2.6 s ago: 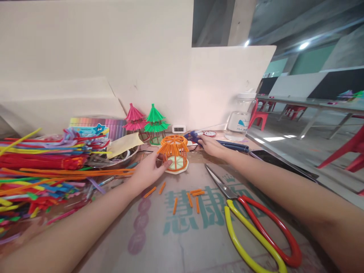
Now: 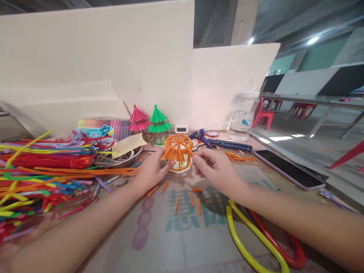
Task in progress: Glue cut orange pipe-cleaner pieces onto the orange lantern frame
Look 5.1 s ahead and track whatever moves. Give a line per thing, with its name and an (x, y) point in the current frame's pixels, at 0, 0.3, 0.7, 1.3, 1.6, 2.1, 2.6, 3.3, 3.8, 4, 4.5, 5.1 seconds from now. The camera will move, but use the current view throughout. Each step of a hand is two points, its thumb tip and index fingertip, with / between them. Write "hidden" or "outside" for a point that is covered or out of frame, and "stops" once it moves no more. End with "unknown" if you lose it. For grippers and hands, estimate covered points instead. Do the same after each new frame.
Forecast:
left hand: (175, 163)/(172, 151) (175, 163)/(172, 152) (175, 164)/(173, 151) (175, 164)/(172, 152) (174, 164)/(173, 152) (173, 165)/(174, 153) (174, 165)/(173, 152) (176, 165)/(174, 152) (175, 166)/(174, 154) (176, 166)/(174, 153) (173, 161)/(169, 160) (173, 161)/(170, 160)
right hand: (192, 159)/(196, 170) (193, 160)/(195, 170) (192, 163)/(194, 173) (188, 162)/(190, 175) (190, 159)/(189, 171) (186, 165)/(188, 172) (185, 165)/(188, 173) (190, 170)/(188, 159) (188, 168)/(186, 154) (187, 169)/(187, 154) (208, 144)/(212, 146) (198, 144)/(200, 142)

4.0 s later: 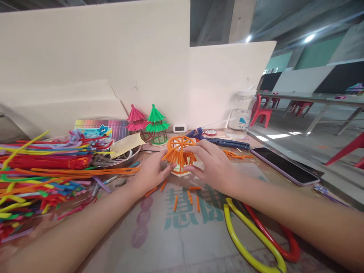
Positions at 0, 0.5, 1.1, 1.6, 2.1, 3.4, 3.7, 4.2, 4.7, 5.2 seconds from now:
orange pipe-cleaner lantern frame: (181, 154) (175, 151) stops
blue hot glue gun: (197, 134) (197, 134) (196, 135) (215, 138) (212, 156) (209, 160) stops
left hand: (174, 164)/(173, 152) (172, 160)/(168, 158) (171, 160)/(168, 158) (169, 159)/(167, 148) (171, 158)/(167, 150) (170, 160)/(168, 152) (170, 160)/(169, 152) (168, 160)/(168, 152) stops
right hand: (185, 167)/(185, 152) (206, 143)/(210, 145) (197, 143)/(199, 140) (209, 144)/(208, 143) (207, 164)/(210, 162) (204, 169)/(206, 158) stops

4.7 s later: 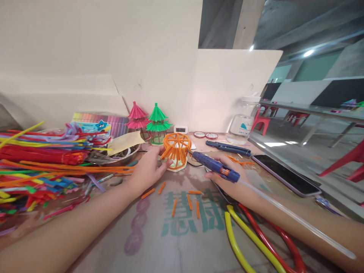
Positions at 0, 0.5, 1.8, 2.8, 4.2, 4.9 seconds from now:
blue hot glue gun: (214, 165) (213, 166) (197, 139) stops
short orange pipe-cleaner piece: (195, 192) (195, 192) (195, 192) (195, 192) (192, 176) (196, 164)
left hand: (169, 161)/(168, 151) (170, 160)/(166, 150) (171, 161)/(167, 154) (170, 163)/(166, 154) (175, 164)/(169, 173) (172, 166)/(169, 152)
right hand: (205, 173)/(207, 163) (205, 173)/(207, 164) (201, 145)/(203, 141) (202, 184)/(202, 189) (199, 178)/(198, 182) (203, 168)/(204, 172)

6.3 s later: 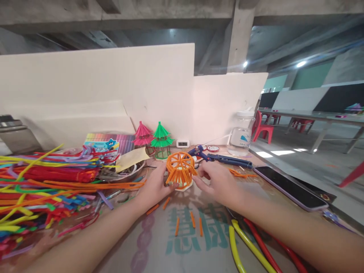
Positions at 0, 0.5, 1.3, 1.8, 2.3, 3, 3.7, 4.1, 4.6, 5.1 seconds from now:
left hand: (177, 183)/(177, 164) (175, 183)/(179, 164) (178, 184)/(182, 166) (179, 182)/(177, 176) (178, 179)/(177, 166) (177, 179)/(176, 171) (175, 174)/(171, 169) (175, 175)/(172, 169) (175, 176)/(173, 165) (175, 176)/(173, 165)
right hand: (195, 174)/(201, 177) (192, 177)/(196, 185) (192, 180)/(199, 188) (203, 165)/(207, 179) (200, 170)/(199, 177) (199, 206)/(202, 211) (197, 175)/(198, 171) (200, 156)/(201, 161) (202, 154)/(209, 159) (204, 158)/(205, 168)

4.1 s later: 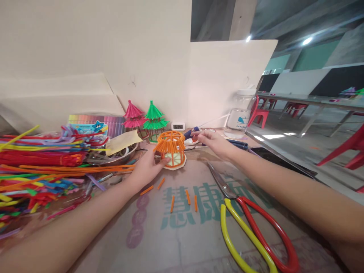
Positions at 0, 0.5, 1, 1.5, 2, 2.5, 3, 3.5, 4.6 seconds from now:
right hand: (195, 138)/(196, 143) (197, 135)/(204, 140) (199, 138)/(200, 149) (207, 134)/(205, 135) (191, 150)/(192, 152) (208, 145)/(210, 147) (201, 156)/(201, 153) (203, 136)/(202, 143) (202, 145)/(206, 150)

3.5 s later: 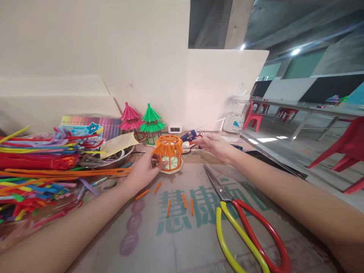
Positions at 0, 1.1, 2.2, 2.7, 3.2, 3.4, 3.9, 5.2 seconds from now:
right hand: (200, 140)/(199, 146) (199, 149)/(203, 153) (234, 107)/(235, 116) (207, 138)/(193, 137) (211, 129)/(198, 134) (212, 133)/(208, 134) (197, 147)/(198, 152) (194, 143)/(193, 157)

